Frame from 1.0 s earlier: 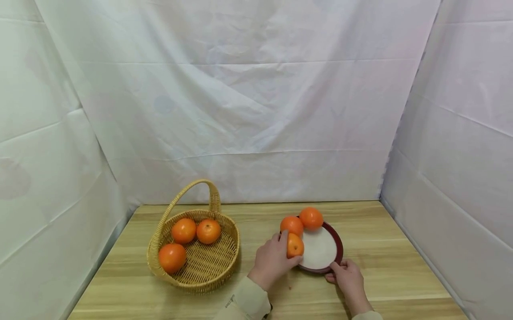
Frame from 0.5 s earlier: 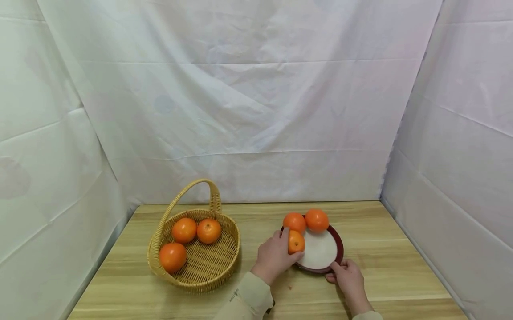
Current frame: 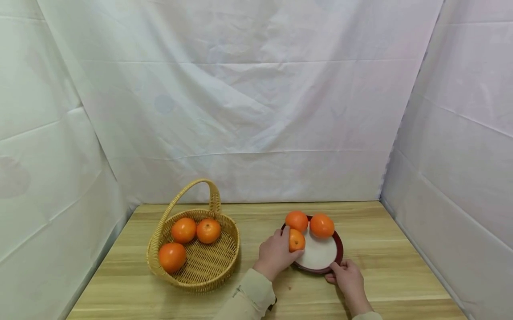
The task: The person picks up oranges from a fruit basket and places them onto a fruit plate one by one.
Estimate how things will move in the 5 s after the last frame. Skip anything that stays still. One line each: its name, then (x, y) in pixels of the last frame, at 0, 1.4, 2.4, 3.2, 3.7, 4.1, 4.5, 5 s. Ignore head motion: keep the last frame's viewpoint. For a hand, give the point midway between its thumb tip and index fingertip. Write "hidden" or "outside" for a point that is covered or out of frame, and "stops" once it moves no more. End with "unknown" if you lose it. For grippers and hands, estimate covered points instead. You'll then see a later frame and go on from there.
left hand: (296, 241) (290, 232) (276, 219) (254, 218) (237, 220) (229, 219) (223, 219) (219, 222)

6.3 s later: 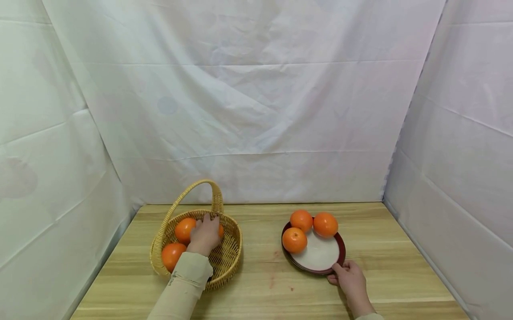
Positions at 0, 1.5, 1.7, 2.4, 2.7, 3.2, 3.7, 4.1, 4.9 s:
orange: (212, 231) (215, 225) (215, 224) (221, 227) (226, 228) (236, 230) (248, 234) (258, 241) (280, 257)
left hand: (217, 229) (221, 226) (221, 225) (226, 226) (231, 227) (241, 232) (253, 234) (262, 242) (285, 257)

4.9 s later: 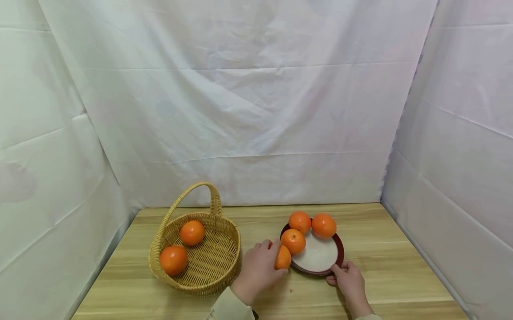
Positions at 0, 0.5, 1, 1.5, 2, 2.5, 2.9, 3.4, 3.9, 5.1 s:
orange: (293, 242) (294, 240) (294, 235) (293, 231) (296, 226) stops
orange: (279, 258) (287, 257) (288, 253) (290, 247) (293, 245) (294, 244) (294, 243) (302, 247) stops
large orange: (323, 226) (323, 226) (327, 229) (331, 234) (334, 242) (332, 249) stops
orange: (299, 222) (299, 222) (304, 219) (310, 220) (317, 221) (319, 223) stops
left hand: (284, 259) (292, 259) (294, 254) (296, 248) (298, 246) (299, 245) (297, 243) (295, 245) (292, 243) (259, 224)

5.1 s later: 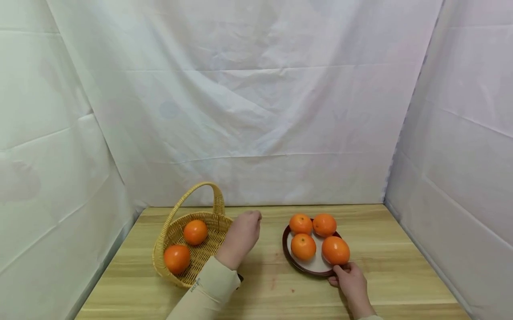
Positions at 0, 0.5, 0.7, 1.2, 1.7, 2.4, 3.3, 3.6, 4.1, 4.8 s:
orange: (196, 232) (196, 232) (196, 232) (196, 232) (196, 232) (195, 232) (196, 232) (196, 232) (201, 232) (213, 233)
left hand: (261, 224) (237, 218) (232, 217) (220, 213) (213, 213) (206, 221) (207, 225) (206, 225) (210, 228) (218, 234)

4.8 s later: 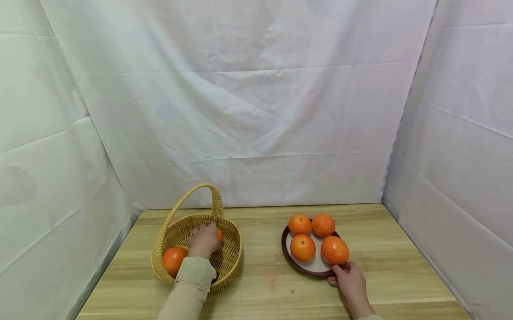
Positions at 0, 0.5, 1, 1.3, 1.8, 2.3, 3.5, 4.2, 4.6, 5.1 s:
orange: (302, 247) (302, 247) (302, 247) (302, 247) (302, 247) (302, 247) (304, 247) (311, 246) stops
orange: (212, 235) (216, 233) (223, 228) (230, 225) (241, 226) (255, 234) (282, 247) (292, 252) (294, 253) (291, 245)
large orange: (334, 251) (334, 251) (334, 251) (334, 251) (334, 251) (334, 251) (334, 251) (337, 245) (337, 244) (340, 242)
left hand: (217, 236) (222, 233) (229, 227) (237, 225) (247, 226) (262, 235) (290, 249) (298, 254) (301, 258) (297, 247)

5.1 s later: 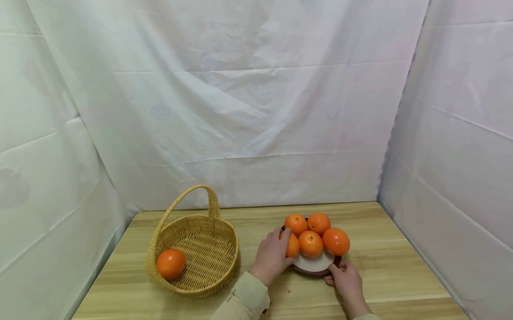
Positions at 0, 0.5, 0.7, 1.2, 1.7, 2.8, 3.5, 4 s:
left hand: (293, 247) (292, 240) (291, 240) (289, 240) (282, 241) (262, 229) (241, 225) (227, 230)

